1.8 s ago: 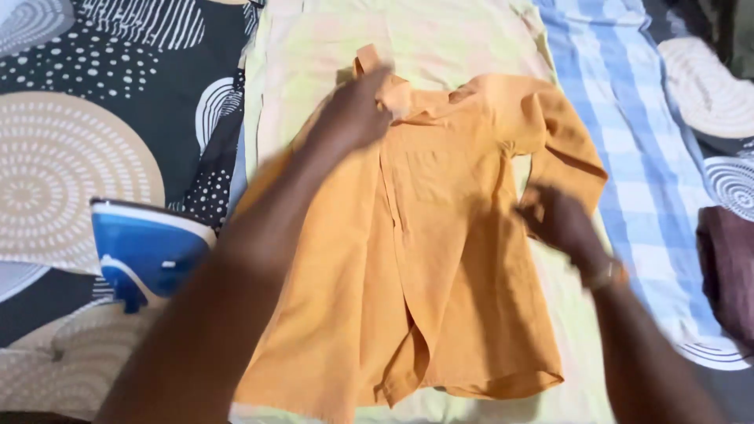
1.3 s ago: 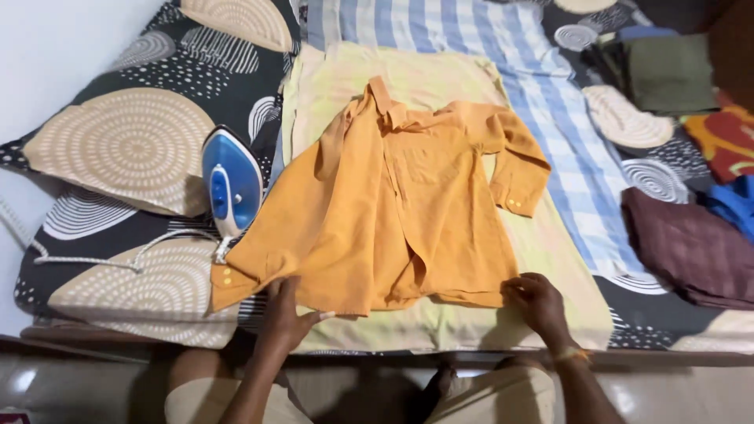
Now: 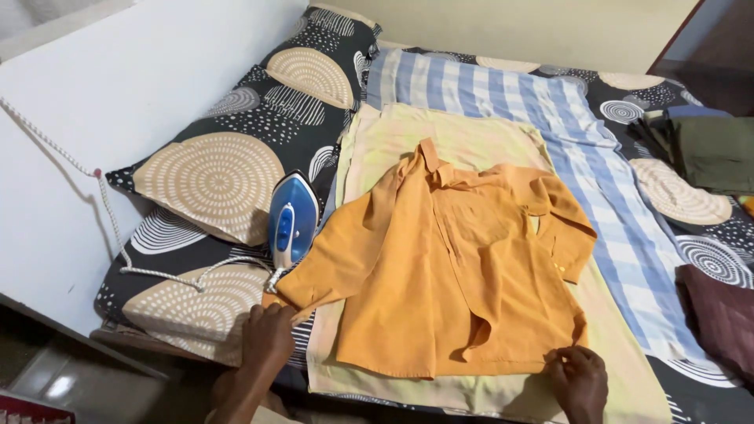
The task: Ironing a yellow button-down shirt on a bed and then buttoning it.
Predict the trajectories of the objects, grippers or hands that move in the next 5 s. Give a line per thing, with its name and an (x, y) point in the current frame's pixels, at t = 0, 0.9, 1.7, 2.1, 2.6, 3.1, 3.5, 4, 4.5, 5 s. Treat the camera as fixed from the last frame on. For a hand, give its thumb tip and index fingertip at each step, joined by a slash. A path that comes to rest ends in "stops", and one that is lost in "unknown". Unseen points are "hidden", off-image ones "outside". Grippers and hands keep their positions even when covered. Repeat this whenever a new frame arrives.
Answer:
yellow button-down shirt: (448, 265) (437, 243) (437, 260) (446, 262) (443, 257) (443, 263) (438, 266) (446, 272) (447, 272) (453, 251)
left hand: (295, 322)/(290, 309) (245, 66)/(212, 40) (365, 340)/(358, 338) (345, 318)/(349, 312) (336, 317)/(341, 308) (344, 363)/(330, 347) (343, 358)/(320, 378) (337, 365)/(318, 375) (344, 335)/(325, 339) (414, 233)/(406, 231)
right hand: (553, 357)/(560, 354) (538, 345)/(548, 347) (436, 329)/(427, 340) (372, 337)/(378, 334) (371, 311)/(356, 330) (473, 322)/(473, 324) (604, 359)/(619, 365) (626, 375)/(628, 384) (610, 346)/(619, 351) (564, 261)/(564, 259)

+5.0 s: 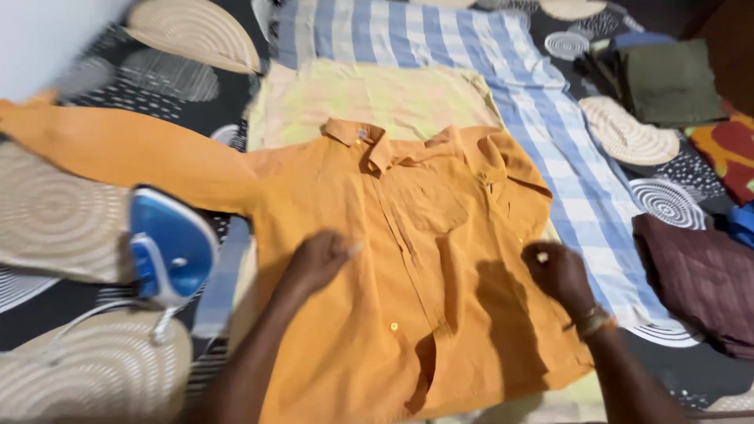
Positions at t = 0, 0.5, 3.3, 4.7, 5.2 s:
yellow button-down shirt: (401, 265) (400, 233) (411, 237) (406, 203) (399, 189)
left hand: (350, 250)/(341, 245) (331, 153)/(328, 142) (355, 142)/(354, 137) (326, 136)/(319, 121) (312, 129)/(307, 129)
right hand: (528, 257)/(528, 252) (467, 139)/(468, 137) unknown

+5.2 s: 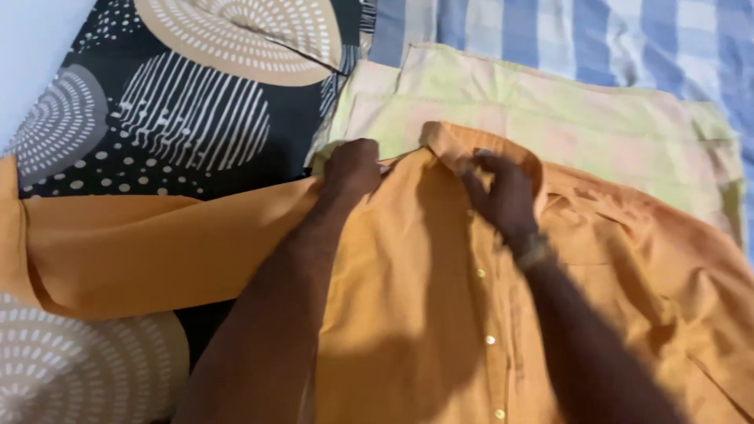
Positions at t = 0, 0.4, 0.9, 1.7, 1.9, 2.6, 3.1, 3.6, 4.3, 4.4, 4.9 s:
yellow button-down shirt: (495, 342) (499, 325) (504, 330) (490, 365) (490, 370) (495, 371) (491, 376) (506, 391) (487, 422) (484, 423) outside
left hand: (381, 168)/(374, 161) (380, 159)/(379, 151) (376, 140)/(365, 143) (442, 231)/(443, 173) (472, 186)/(487, 165) (468, 201)/(470, 186) (457, 212)/(460, 200) (483, 236)/(471, 207) (476, 367)/(447, 311) (469, 383)/(441, 329) outside
right hand: (467, 172)/(478, 159) (447, 133)/(457, 137) (466, 124)/(484, 142) (453, 317)/(469, 313) (455, 319)/(471, 312) (474, 322)/(488, 321) (469, 329)/(482, 331) (480, 342)/(492, 360) outside outside outside

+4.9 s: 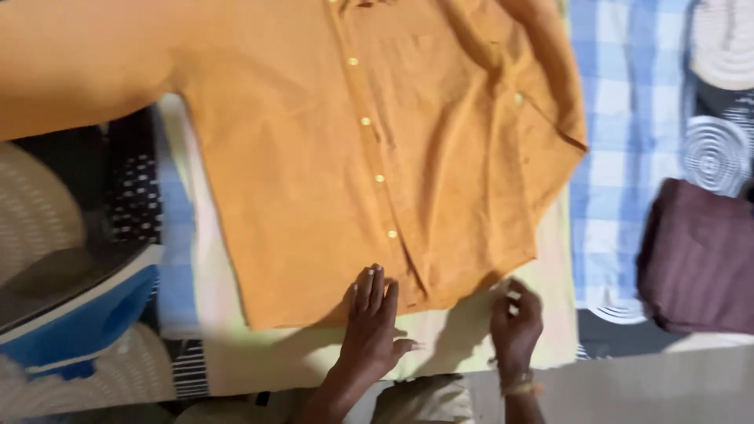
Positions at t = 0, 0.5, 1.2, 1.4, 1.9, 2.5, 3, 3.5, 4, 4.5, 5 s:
yellow button-down shirt: (371, 130) (371, 146) (373, 138) (372, 137) (373, 122) stops
blue and white steam iron: (77, 318) (77, 318) (77, 318) (77, 318) (77, 318) (77, 318) (77, 318) (98, 332) (260, 253) (304, 212) (259, 229)
left hand: (419, 349)/(395, 278) (414, 313)/(400, 293) (414, 306)/(402, 316) (412, 304)/(406, 313) (320, 313)/(313, 311) (268, 308)/(255, 327) (150, 415)/(148, 419) outside (272, 116)/(303, 78) (246, 125)/(321, 62) (241, 161)/(335, 115)
right hand: (496, 301)/(503, 284) (528, 282)/(533, 270) (550, 281)/(551, 267) (563, 281)/(565, 271) (428, 295)/(430, 284) (344, 299)/(357, 279) (99, 367)/(114, 311) (81, 335)/(96, 334) (242, 251)/(256, 247) (282, 194)/(298, 212) (264, 214)/(272, 221)

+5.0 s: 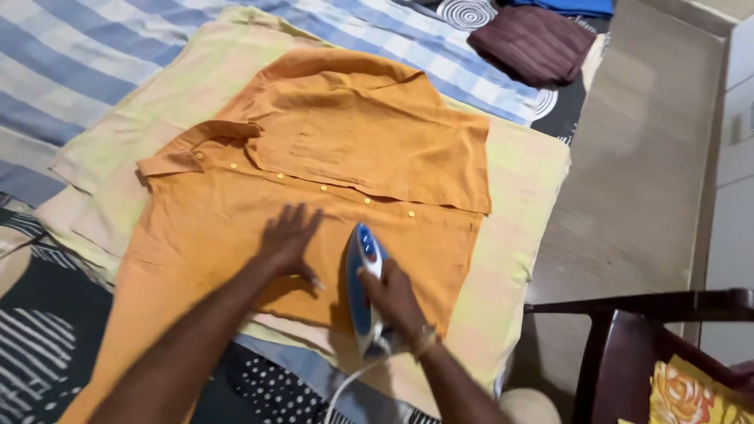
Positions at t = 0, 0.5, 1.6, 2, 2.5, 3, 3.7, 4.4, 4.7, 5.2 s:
blue and white steam iron: (370, 289) (414, 285) (420, 288) (377, 253) (352, 255) (334, 243) (322, 243) (290, 244) (292, 273) (264, 227)
left hand: (313, 291)/(314, 207) (327, 281)/(335, 199) (316, 256)/(305, 190) (277, 207)/(250, 174) (279, 210)/(252, 175) (277, 207)/(251, 175) (269, 204)/(247, 177) (248, 195)/(236, 170) (224, 197)/(214, 170) (197, 188)/(193, 169)
right hand: (361, 276)/(368, 280) (399, 270)/(417, 276) (417, 261)/(427, 272) (368, 233)/(382, 248) (347, 237)/(358, 247) (323, 226)/(335, 239) (315, 224)/(331, 237) (282, 223)/(299, 235) (279, 261)/(295, 268) (252, 214)/(265, 224)

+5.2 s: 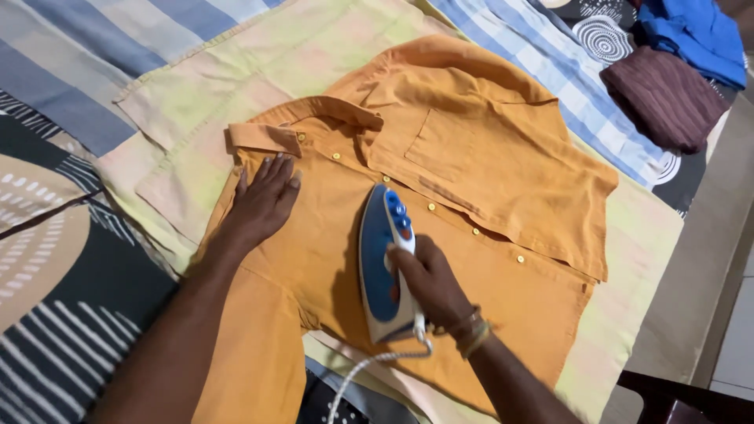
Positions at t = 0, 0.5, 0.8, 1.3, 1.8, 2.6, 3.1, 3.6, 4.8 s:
blue and white steam iron: (390, 265) (349, 233) (356, 277) (352, 288) (305, 232) (280, 250) (274, 246) (273, 271) (306, 249)
left hand: (295, 185)/(287, 157) (290, 174)/(280, 148) (295, 172)/(282, 146) (272, 154)/(279, 142) (225, 137)/(246, 136) (244, 164)/(225, 176) (234, 159)/(221, 174) (234, 155)/(225, 169) (288, 171)/(285, 164)
right hand: (391, 252)/(396, 263) (352, 219)/(359, 235) (361, 262)/(366, 271) (359, 272)/(361, 278) (304, 215)/(316, 228) (276, 231)/(289, 241) (268, 227)/(283, 235) (265, 256)/(284, 258) (300, 227)/(317, 240)

